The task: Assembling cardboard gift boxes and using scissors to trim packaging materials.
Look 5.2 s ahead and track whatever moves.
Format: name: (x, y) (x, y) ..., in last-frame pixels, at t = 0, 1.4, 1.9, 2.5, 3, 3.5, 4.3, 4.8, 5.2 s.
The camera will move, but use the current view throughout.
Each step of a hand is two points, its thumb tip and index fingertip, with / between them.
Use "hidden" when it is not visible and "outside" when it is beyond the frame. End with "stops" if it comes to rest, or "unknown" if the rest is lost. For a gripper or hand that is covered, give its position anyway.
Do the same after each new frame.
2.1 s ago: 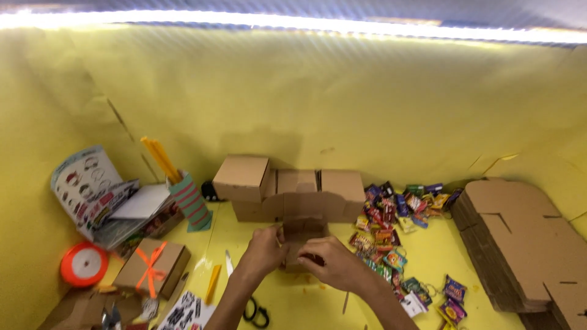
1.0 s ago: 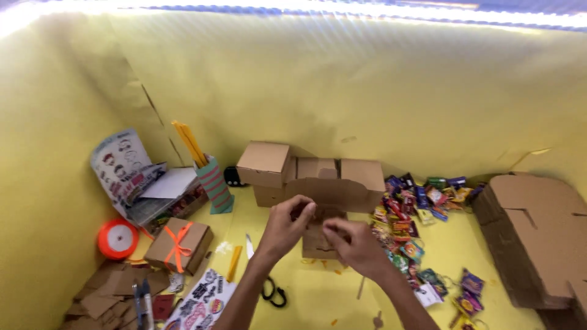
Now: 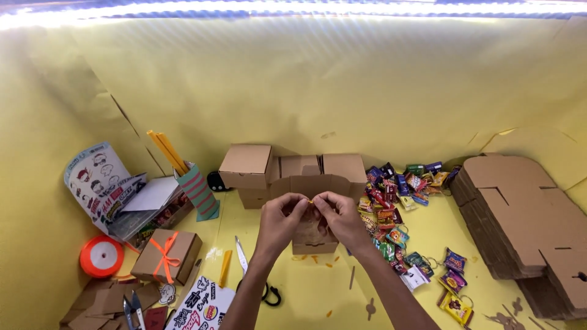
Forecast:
small yellow paper strip: (311, 202) (299, 208) (301, 205) (308, 200) (302, 199) (304, 198) (301, 199) (308, 199) (309, 199)
left hand: (306, 203)/(311, 200) (298, 196)/(297, 195) (301, 195)/(299, 194) (307, 202)/(308, 197) (303, 203)/(305, 198) (300, 195)/(303, 194) (298, 196)/(305, 196) stops
right hand: (316, 197)/(309, 207) (307, 208)/(302, 206) (304, 209)/(298, 210) (311, 202)/(303, 206) (303, 200)/(301, 198) (313, 195)/(310, 197) (309, 208)/(304, 206) (309, 202)/(305, 199) (314, 199)/(309, 204)

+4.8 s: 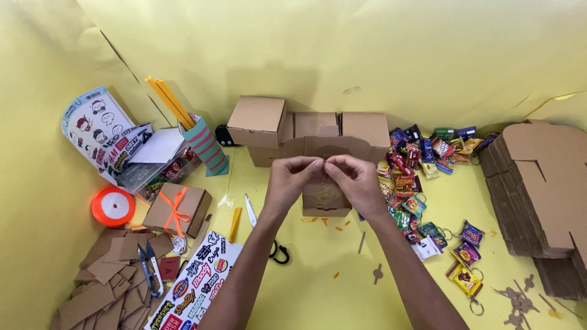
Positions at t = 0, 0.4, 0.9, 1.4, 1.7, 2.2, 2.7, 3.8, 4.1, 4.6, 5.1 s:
small yellow paper strip: hidden hidden hidden hidden hidden hidden hidden hidden hidden (330, 210) (334, 186)
left hand: (326, 162)/(327, 159) (321, 161)/(325, 159) (324, 163)/(328, 161) (324, 164)/(329, 161) (323, 164)/(328, 161) (323, 167)/(329, 167) (310, 161)/(316, 167) (314, 183)/(316, 181) (314, 188)/(316, 186) (313, 187)/(314, 184) (330, 189)/(334, 182)
right hand: (325, 165)/(321, 162) (331, 163)/(325, 167) (328, 162)/(323, 164) (334, 161)/(324, 170) (328, 164)/(321, 168) (330, 164)/(326, 168) (335, 161)/(329, 169) (330, 229)/(330, 225) (327, 222)/(329, 224) (335, 219)/(340, 227) (341, 189)/(328, 195)

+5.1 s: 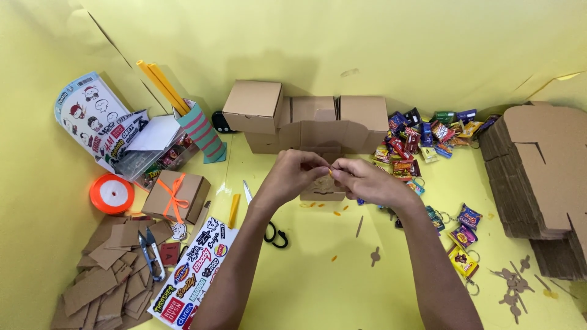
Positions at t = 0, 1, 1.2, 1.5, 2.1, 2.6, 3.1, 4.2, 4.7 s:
small yellow paper strip: (330, 171) (329, 159) (327, 157) (327, 159) (333, 149) (328, 153) (327, 150) (327, 143) (328, 142)
left hand: (326, 174)/(330, 167) (323, 160)/(329, 157) (323, 157)/(328, 154) (324, 157)/(329, 156) (328, 159)/(335, 144) (328, 156)/(329, 151) (326, 153)/(327, 149) (323, 146)/(328, 144) (321, 154)/(327, 154)
right hand: (338, 174)/(325, 181) (334, 156)/(329, 170) (332, 152)/(324, 163) (331, 158)/(325, 160) (336, 149)/(327, 160) (330, 149)/(320, 159) (332, 146)/(321, 158) (336, 137)/(331, 142) (337, 133)/(334, 139)

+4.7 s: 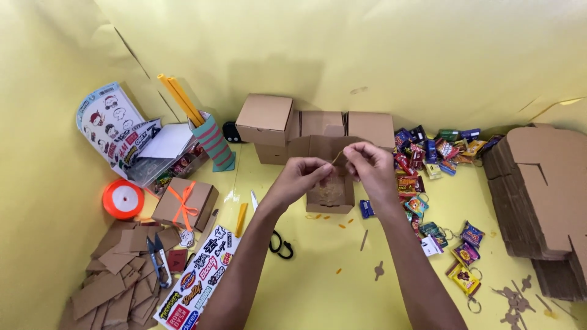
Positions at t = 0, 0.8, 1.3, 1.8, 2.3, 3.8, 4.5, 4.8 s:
small yellow paper strip: (337, 158) (332, 166) (323, 173) (321, 175) (331, 167) (327, 167) (322, 174) (327, 173)
left hand: (330, 169)/(336, 169) (323, 175)/(329, 179) (320, 175)/(325, 179) (318, 177)/(324, 179) (315, 179)/(317, 180) (322, 169)/(325, 154) (322, 177)/(325, 173) (320, 181)/(324, 179)
right hand: (347, 150)/(343, 155) (342, 159)/(334, 160) (326, 177)/(319, 170) (324, 178)/(320, 177) (343, 162)/(336, 162) (332, 168)/(330, 168) (322, 177)/(316, 166) (332, 166)/(328, 165)

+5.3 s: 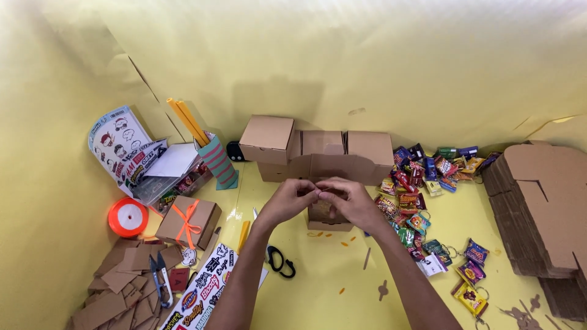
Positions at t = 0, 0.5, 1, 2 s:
left hand: (318, 194)/(321, 197) (319, 196)/(321, 201) (309, 184)/(309, 181) (322, 196)/(320, 210)
right hand: (320, 193)/(314, 185) (336, 180)/(330, 181) (334, 181)/(328, 182) (316, 200)/(315, 205)

